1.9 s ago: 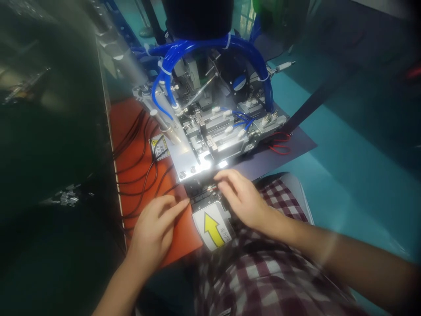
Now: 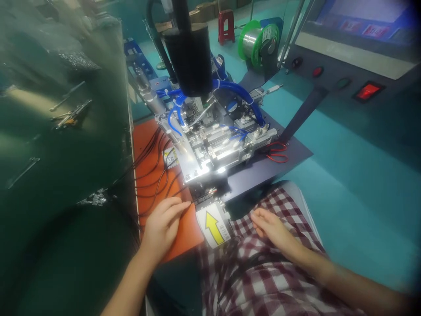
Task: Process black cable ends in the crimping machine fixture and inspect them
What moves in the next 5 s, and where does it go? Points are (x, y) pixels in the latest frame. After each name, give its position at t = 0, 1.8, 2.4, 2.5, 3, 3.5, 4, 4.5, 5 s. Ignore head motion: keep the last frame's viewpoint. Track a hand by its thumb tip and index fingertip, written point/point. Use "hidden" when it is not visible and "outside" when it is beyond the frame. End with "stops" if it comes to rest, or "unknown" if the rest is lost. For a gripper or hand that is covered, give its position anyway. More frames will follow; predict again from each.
black cable with stripped end: (193, 202) hidden (166, 215) stops
black cable with stripped end: hidden hidden hidden outside outside (197, 240) (200, 217) stops
right hand: (249, 212)/(256, 226) (237, 248)/(249, 256) (217, 290)/(217, 292) (211, 314)/(205, 306) outside/(202, 306) (219, 236)/(220, 242) (218, 213)/(218, 213) (218, 209)/(213, 214) (211, 209)/(215, 212)

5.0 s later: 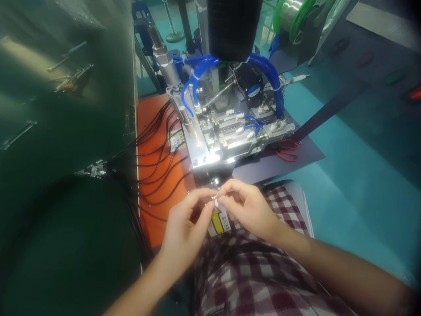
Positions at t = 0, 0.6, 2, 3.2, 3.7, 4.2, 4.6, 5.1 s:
black cable with stripped end: (203, 202) (208, 213) (198, 203) (198, 203) (196, 201) (197, 202) (196, 203) (198, 212)
left hand: (215, 207)/(216, 200) (215, 220)/(222, 214) (209, 201)/(210, 201) (211, 197)/(207, 204) (209, 196)/(205, 201) (211, 198)/(208, 202) (210, 198)/(208, 202) (214, 211)/(209, 217)
right hand: (218, 198)/(221, 202) (224, 207)/(232, 216) (215, 200)/(221, 208) (218, 201)/(220, 210) (214, 200)/(214, 207) (213, 198)/(215, 203) (211, 199)/(215, 203) (211, 208)/(214, 211)

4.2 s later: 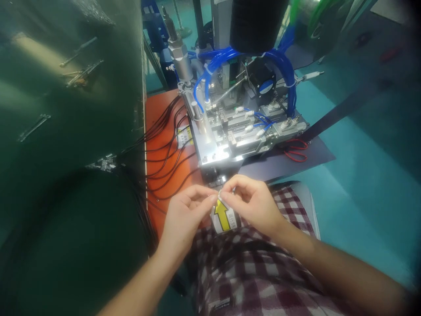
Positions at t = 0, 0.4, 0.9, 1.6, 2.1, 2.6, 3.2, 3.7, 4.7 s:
black cable with stripped end: (205, 198) (205, 200) (207, 208) (203, 202) (209, 201) (204, 197) (206, 198) stops
left hand: (220, 195)/(216, 199) (218, 195)/(216, 199) (223, 208)/(217, 213) (216, 197)/(212, 205) (216, 206)/(219, 206) (216, 194)/(212, 200) (219, 194)/(214, 202) (218, 193)/(214, 201) (216, 197)/(215, 200)
right hand: (221, 195)/(224, 200) (220, 195)/(223, 200) (221, 205)/(224, 207) (223, 189)/(219, 189) (221, 197)/(227, 204) (220, 199)/(220, 205) (228, 195)/(223, 190) (225, 192)/(226, 200) (220, 195)/(225, 204)

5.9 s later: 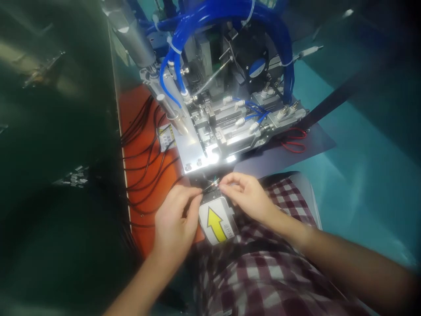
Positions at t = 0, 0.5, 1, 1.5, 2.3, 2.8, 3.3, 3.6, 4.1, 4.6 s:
left hand: (197, 199)/(201, 196) (199, 197)/(207, 190) stops
right hand: (219, 187)/(221, 189) (221, 184)/(223, 187) (223, 182)/(222, 186) (222, 183)/(222, 187) (221, 182)/(222, 185) (221, 181)/(222, 186) (221, 181)/(221, 183) (221, 181)/(221, 185) (220, 181)/(221, 186) (223, 179)/(220, 178)

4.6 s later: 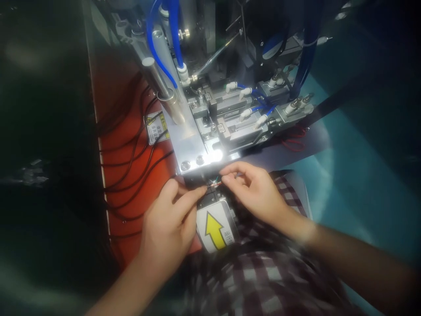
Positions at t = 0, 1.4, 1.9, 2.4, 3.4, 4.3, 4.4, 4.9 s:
right hand: (224, 179)/(220, 178) (223, 181)/(222, 187) (224, 181)/(223, 187) (223, 179)/(220, 181) (222, 181)/(221, 186) (217, 182)/(217, 190) (218, 182)/(217, 188) (215, 181)/(215, 186)

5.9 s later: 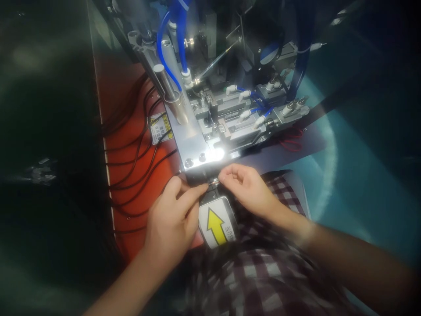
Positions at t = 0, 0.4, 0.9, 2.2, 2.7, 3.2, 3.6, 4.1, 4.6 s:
left hand: (194, 196)/(205, 186) (195, 197)/(207, 187) (194, 197)/(206, 185) (198, 195)/(214, 181) (192, 199)/(203, 191) (186, 201)/(202, 192) (181, 202)/(201, 194) (200, 196)/(213, 183) (201, 197)/(215, 183)
right hand: (218, 177)/(220, 182) (219, 178)/(219, 182) (219, 176)/(220, 181) (221, 178)/(225, 186) (220, 177)/(222, 184) (223, 176)/(225, 186) (221, 176)/(222, 184) (225, 173)/(224, 183) (221, 175)/(225, 186)

